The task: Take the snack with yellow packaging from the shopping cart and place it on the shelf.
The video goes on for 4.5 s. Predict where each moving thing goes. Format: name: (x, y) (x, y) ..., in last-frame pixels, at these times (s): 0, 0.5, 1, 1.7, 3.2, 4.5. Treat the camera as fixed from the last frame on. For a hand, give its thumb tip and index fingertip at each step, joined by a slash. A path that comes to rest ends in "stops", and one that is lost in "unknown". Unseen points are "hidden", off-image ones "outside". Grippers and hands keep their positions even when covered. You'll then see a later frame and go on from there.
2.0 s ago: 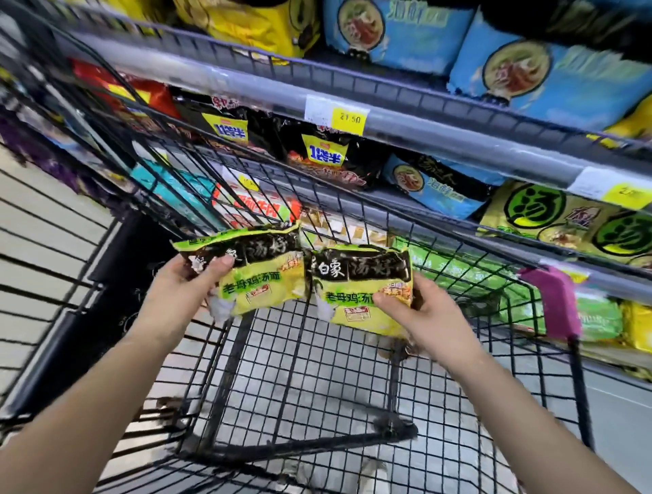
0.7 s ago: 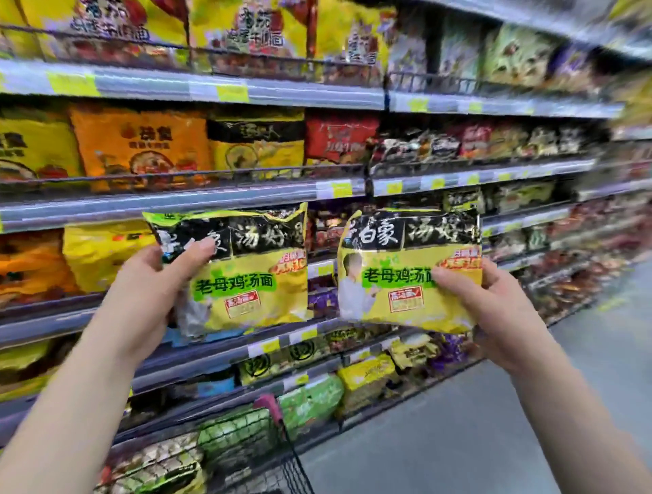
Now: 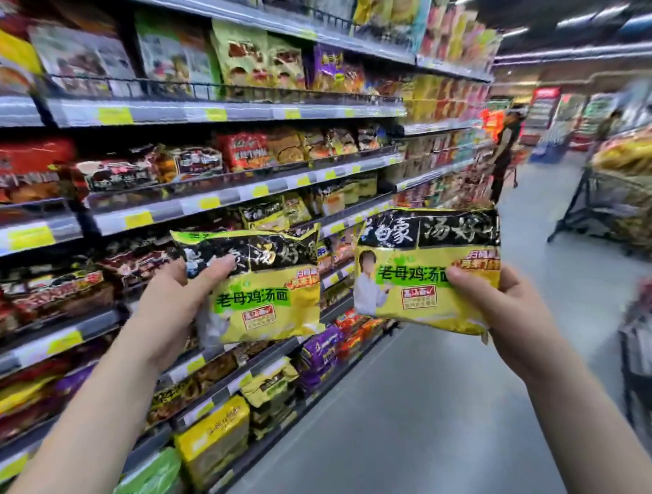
yellow chicken noodle packet: (257, 284) (380, 225) (377, 189) (372, 191) (360, 189) (358, 188)
yellow chicken noodle packet: (428, 268) (493, 219) (445, 185) (414, 178) (396, 183) (375, 181)
left hand: (240, 262)/(220, 264) (389, 197)/(345, 212) (376, 167)/(343, 179) (360, 190)/(363, 190) (356, 186)/(343, 187) (354, 193)/(346, 189)
right hand: (452, 276)/(444, 265) (513, 219)/(514, 215) (457, 183)/(456, 181) (422, 176)/(419, 175) (401, 180)/(398, 180) (378, 179)/(379, 175)

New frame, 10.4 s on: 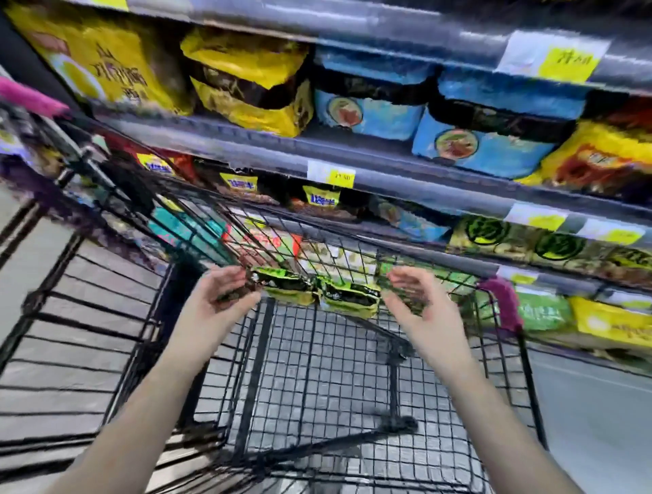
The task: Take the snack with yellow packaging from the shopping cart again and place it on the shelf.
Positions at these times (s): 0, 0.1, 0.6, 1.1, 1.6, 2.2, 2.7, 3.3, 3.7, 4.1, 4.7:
yellow chicken noodle packet: (282, 285) (282, 285) (282, 285) (280, 294) (282, 305) (233, 267) outside hidden hidden hidden hidden
yellow chicken noodle packet: (348, 296) (348, 296) (348, 296) (348, 300) (347, 301) (373, 262) outside hidden hidden hidden hidden
left hand: (261, 299)/(245, 273) (268, 293)/(250, 273) (272, 291)/(252, 267) (273, 295)/(261, 276) (281, 311)/(275, 289) (214, 260)/(202, 261) unknown
right hand: (383, 297)/(390, 274) (379, 303)/(389, 283) (365, 307)/(377, 291) (363, 313)/(379, 292) (358, 314)/(365, 304) (399, 286)/(403, 270) unknown

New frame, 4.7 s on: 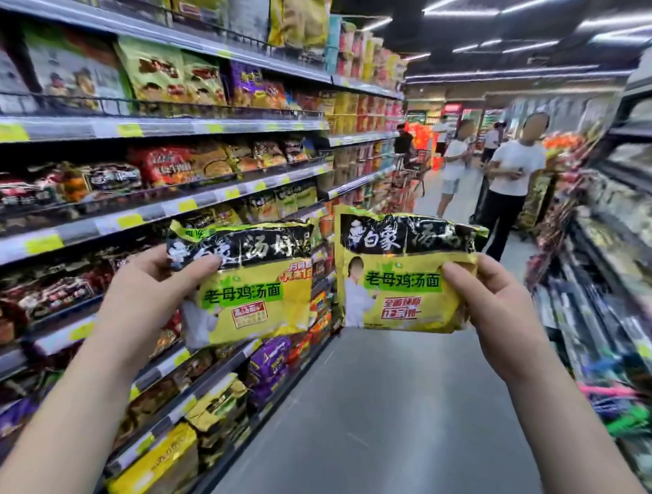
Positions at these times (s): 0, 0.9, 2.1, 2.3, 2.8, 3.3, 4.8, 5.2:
yellow chicken noodle packet: (244, 282) (310, 186) (315, 192) (308, 194) (298, 193) stops
yellow chicken noodle packet: (405, 271) (364, 180) (330, 189) (323, 190) (317, 186) stops
left hand: (216, 261)/(204, 275) (302, 177)/(297, 183) (311, 189)/(305, 188) (304, 192)/(299, 193) (288, 192)/(292, 190) (298, 193)/(292, 192) (312, 188)/(300, 184) (318, 159)/(307, 157)
right hand: (445, 268)/(440, 258) (379, 179)/(377, 178) (335, 185)/(330, 186) (330, 186)/(325, 189) (323, 182)/(319, 182) (319, 188)/(315, 186) (326, 188)/(323, 180) (331, 153)/(326, 147)

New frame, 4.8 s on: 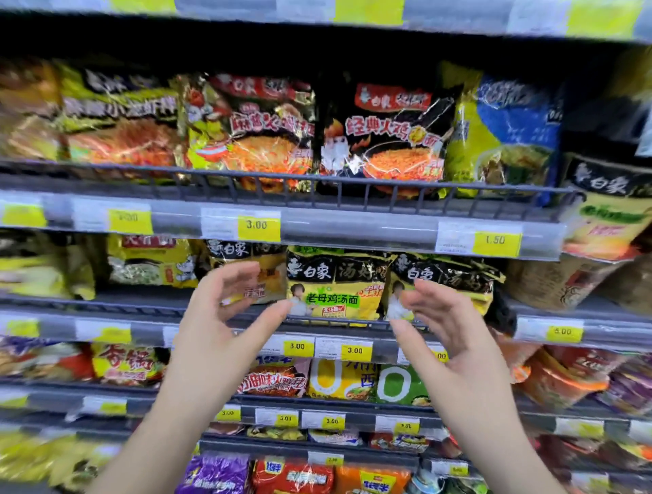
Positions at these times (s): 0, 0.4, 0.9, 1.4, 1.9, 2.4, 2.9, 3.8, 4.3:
yellow chicken noodle packet: (336, 287) (336, 287) (336, 287) (336, 287) (329, 286) (328, 286) (329, 284) (319, 281) (319, 281)
yellow chicken noodle packet: (443, 285) (443, 285) (443, 285) (443, 285) (443, 285) (443, 285) (443, 285) (443, 285) (436, 307)
left hand: (287, 307)/(261, 265) (139, 210)/(107, 172) (270, 293)/(255, 266) (288, 281)/(286, 287) (293, 275)/(279, 279) (277, 256)/(278, 260) (272, 283)/(280, 273) (280, 281)/(265, 270) (402, 278)/(403, 248)
right hand: (396, 329)/(412, 289) (351, 200)/(360, 141) (401, 303)/(409, 282) (374, 288)/(383, 281) (374, 276)/(379, 281) (383, 270)/(382, 267) (388, 288)/(385, 272) (389, 294)/(394, 288) (490, 299)/(504, 286)

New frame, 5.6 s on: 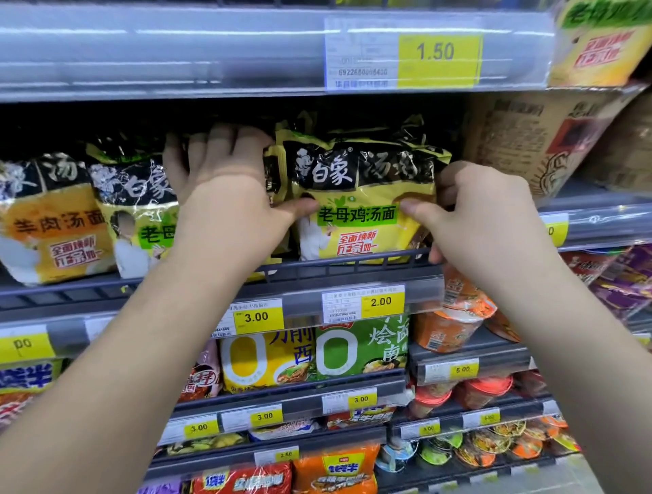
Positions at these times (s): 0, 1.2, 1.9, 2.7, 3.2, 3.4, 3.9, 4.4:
orange mutton noodle packet: (51, 217) (51, 217) (51, 217) (33, 208) outside outside outside outside
left hand: (318, 197)/(265, 142) outside outside (36, 224)/(9, 223) (19, 226)/outside (2, 217)/outside outside outside
right hand: (407, 196)/(427, 202) (69, 278)/(90, 242) outside (49, 244)/(70, 219) (60, 238)/(78, 214) (64, 240)/(90, 231) (11, 245)/(31, 251) outside

